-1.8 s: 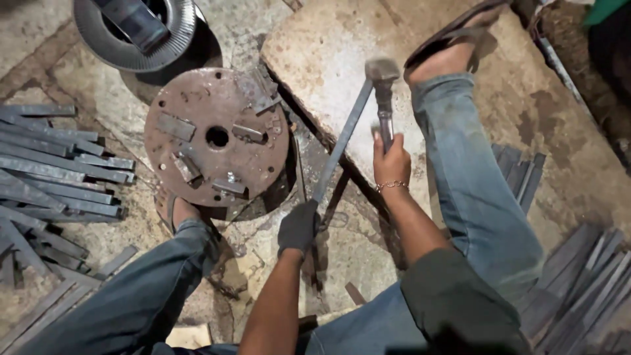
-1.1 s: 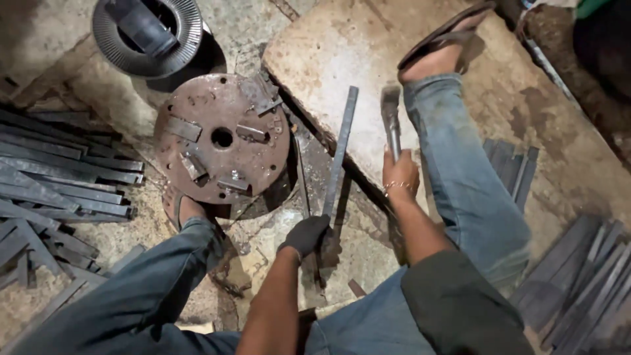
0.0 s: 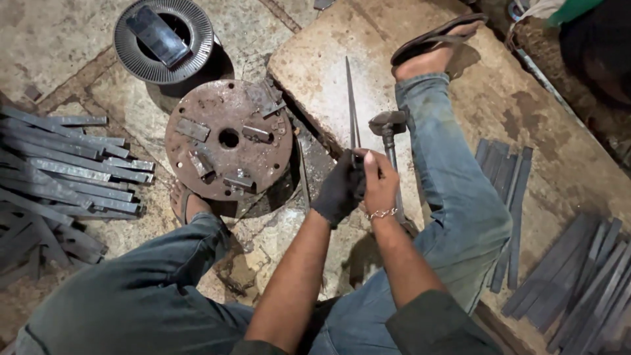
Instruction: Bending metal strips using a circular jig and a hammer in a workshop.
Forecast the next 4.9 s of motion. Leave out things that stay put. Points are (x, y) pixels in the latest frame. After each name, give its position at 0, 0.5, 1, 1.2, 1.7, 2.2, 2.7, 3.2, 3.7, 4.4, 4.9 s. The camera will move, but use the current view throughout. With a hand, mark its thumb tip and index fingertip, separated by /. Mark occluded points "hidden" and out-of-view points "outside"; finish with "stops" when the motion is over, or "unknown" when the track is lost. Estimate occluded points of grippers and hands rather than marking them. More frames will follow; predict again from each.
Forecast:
metal-handled hammer: (389, 148) (386, 138) (381, 116) (408, 79) (394, 99) (362, 126) (371, 118) (362, 117) (392, 151) (396, 142) (396, 141)
flat grey metal strip: (352, 108) (333, 104) (346, 81) (346, 80) (349, 79) (349, 74) (347, 89) (342, 108) (347, 76) (347, 77) (341, 82)
left hand: (354, 157)/(367, 160) (328, 161)/(337, 171) (334, 131)/(338, 151) (336, 131)/(337, 143) (336, 133)/(336, 136) (335, 133)/(336, 134) (335, 145)/(336, 161) (340, 170)/(338, 177) (350, 111)/(366, 132) (346, 114)/(353, 139) (343, 111)/(353, 138)
right hand: (368, 156)/(360, 151) (380, 167)/(400, 158) (377, 150)/(385, 155) (381, 113)/(401, 114) (372, 129)/(388, 128) (366, 148)/(378, 152) (368, 147)/(380, 156) (362, 140)/(376, 147) (379, 163)/(373, 178) (373, 177)/(373, 170) (377, 172)/(380, 177)

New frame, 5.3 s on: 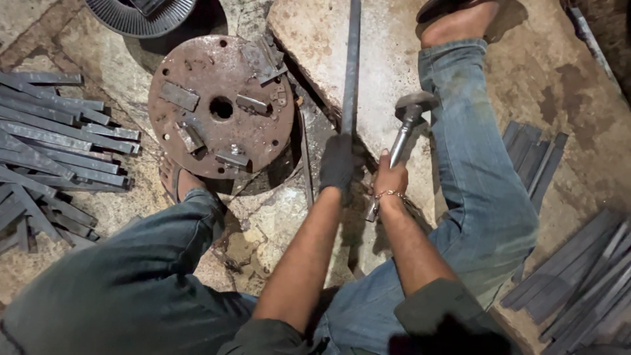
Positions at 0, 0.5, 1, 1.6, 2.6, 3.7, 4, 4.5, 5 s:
metal-handled hammer: (403, 136) (392, 94) (376, 102) (379, 99) (369, 105) (382, 74) (382, 93) (377, 86) (375, 63)
flat grey metal strip: (352, 67) (353, 60) (353, 51) (355, 54) (349, 47) (349, 51) (351, 47) (348, 45) (352, 38)
left hand: (356, 138)/(359, 145) (340, 122)/(333, 133) (341, 106)/(324, 119) (345, 102)/(321, 115) (344, 103)/(325, 120) (345, 106)/(316, 120) stops
right hand: (385, 151)/(382, 168) (376, 135)/(390, 135) (368, 142)/(381, 148) (370, 136)/(385, 140) (365, 138)/(378, 143) (367, 109)/(380, 115) (370, 125)/(384, 133) (367, 122)/(381, 129) (370, 97)/(385, 105)

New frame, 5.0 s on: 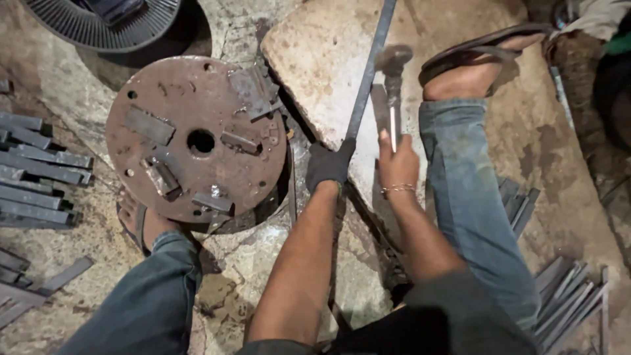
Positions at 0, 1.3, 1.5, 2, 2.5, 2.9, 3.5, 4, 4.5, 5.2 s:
metal-handled hammer: (393, 99) (389, 91) (384, 121) (387, 154) (399, 182) (395, 184) (399, 132) (371, 119) (402, 176) (401, 180)
flat grey metal strip: (371, 67) (369, 71) (372, 68) (377, 75) (377, 81) (370, 116) (359, 122) (344, 117) (340, 128) (338, 127)
left hand: (355, 143)/(315, 149) (353, 142)/(314, 144) (354, 143)/(315, 146) (356, 146)/(316, 152) (350, 157)/(334, 160) (357, 195)/(349, 197) (377, 211)/(369, 214) (365, 210)/(367, 202) (375, 209)/(366, 208) (372, 210)/(366, 180)
right hand: (383, 136)/(396, 145) (381, 135)/(395, 143) (377, 155)/(388, 161) (371, 186)/(380, 191) (383, 204)/(384, 216) (379, 208)/(384, 217) (380, 176)/(390, 177) (367, 158)/(380, 165) (389, 204)/(388, 222) (391, 190)/(385, 208)

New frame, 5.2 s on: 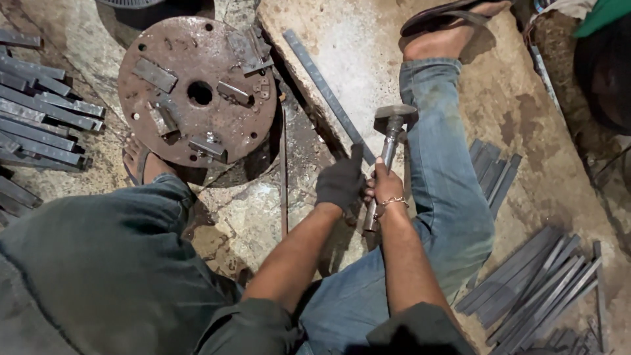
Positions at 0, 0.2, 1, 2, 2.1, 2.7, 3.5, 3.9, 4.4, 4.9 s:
metal-handled hammer: (388, 148) (387, 147) (387, 140) (386, 131) (385, 133) (384, 130) (342, 108) (366, 118) (364, 127) (359, 136)
flat grey metal strip: (328, 96) (322, 93) (332, 91) (340, 81) (342, 77) (340, 91) (324, 83) (319, 88) (319, 84) (329, 85)
left hand: (361, 172)/(356, 145) (363, 165)/(366, 136) (351, 125)/(336, 83) (369, 158)/(362, 123) (370, 161)/(353, 125) (353, 164)/(355, 175) (357, 168)/(353, 168) (353, 160)/(352, 166) (357, 165)/(352, 173) (323, 164)/(322, 162)
right hand: (379, 157)/(375, 175) (379, 157)/(373, 175) (376, 158)/(371, 175) (376, 148)/(373, 165) (375, 147)/(372, 164) (373, 147)/(370, 164) (343, 143)/(357, 147) (360, 146)/(373, 152) (356, 160)/(367, 165) (353, 168)/(365, 173)

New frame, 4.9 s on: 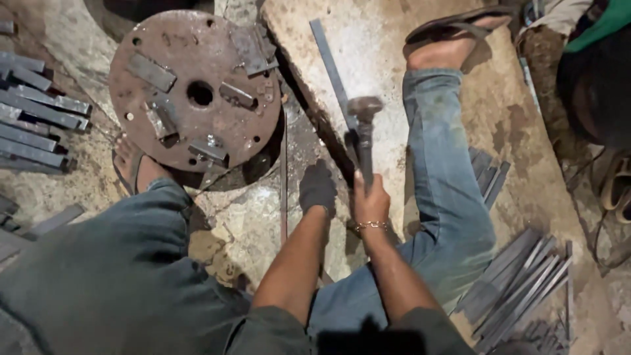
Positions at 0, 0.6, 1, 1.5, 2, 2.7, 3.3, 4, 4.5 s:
metal-handled hammer: (365, 143) (399, 145) (390, 146) (368, 156) (361, 154) (382, 156) (407, 125) (407, 125) (397, 137)
flat grey metal strip: (337, 87) (337, 87) (337, 87) (337, 87) (337, 87) (329, 98) (407, 126) (402, 106) (393, 99)
left hand: (325, 169)/(324, 166) (318, 166)/(327, 179) (319, 166)/(326, 178) (322, 171)/(330, 181) (330, 166)/(343, 176) (351, 168)/(345, 176) (456, 177)/(448, 197) (358, 169)/(359, 161) (376, 127)/(398, 149)
right hand: (357, 175)/(368, 180) (374, 175)/(377, 182) (368, 179)/(374, 186) (357, 186)/(367, 192) (355, 184)/(367, 189) (375, 182)/(394, 180) (394, 128)/(401, 118) (396, 131)/(397, 122) (391, 143)/(395, 137)

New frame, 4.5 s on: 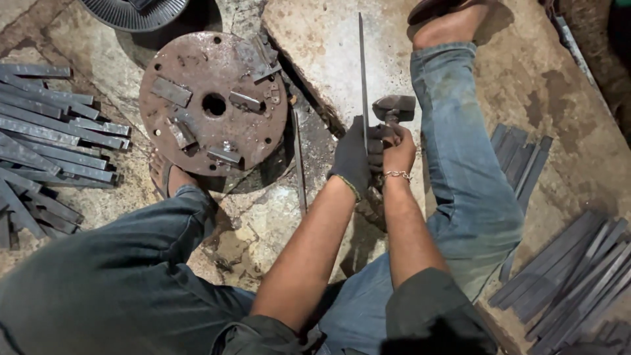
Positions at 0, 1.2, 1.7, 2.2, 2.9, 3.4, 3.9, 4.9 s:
metal-handled hammer: (392, 124) (389, 128) (392, 127) (354, 114) (266, 114) (247, 119) (269, 99) (253, 112)
flat grey metal strip: (364, 84) (340, 83) (332, 84) (249, 106) (205, 128) (201, 136) (206, 134) (209, 130)
left hand: (359, 116)/(384, 134) (328, 138)/(349, 156) (309, 136)/(321, 153) (223, 159)/(214, 165) (199, 167)/(195, 177) stops
right hand: (387, 131)/(391, 124) (380, 152)/(398, 144) (385, 152)/(399, 144) (345, 141)/(357, 137) (270, 141)/(281, 138) (259, 144)/(275, 139) (271, 128)/(287, 123) (268, 141)/(281, 128)

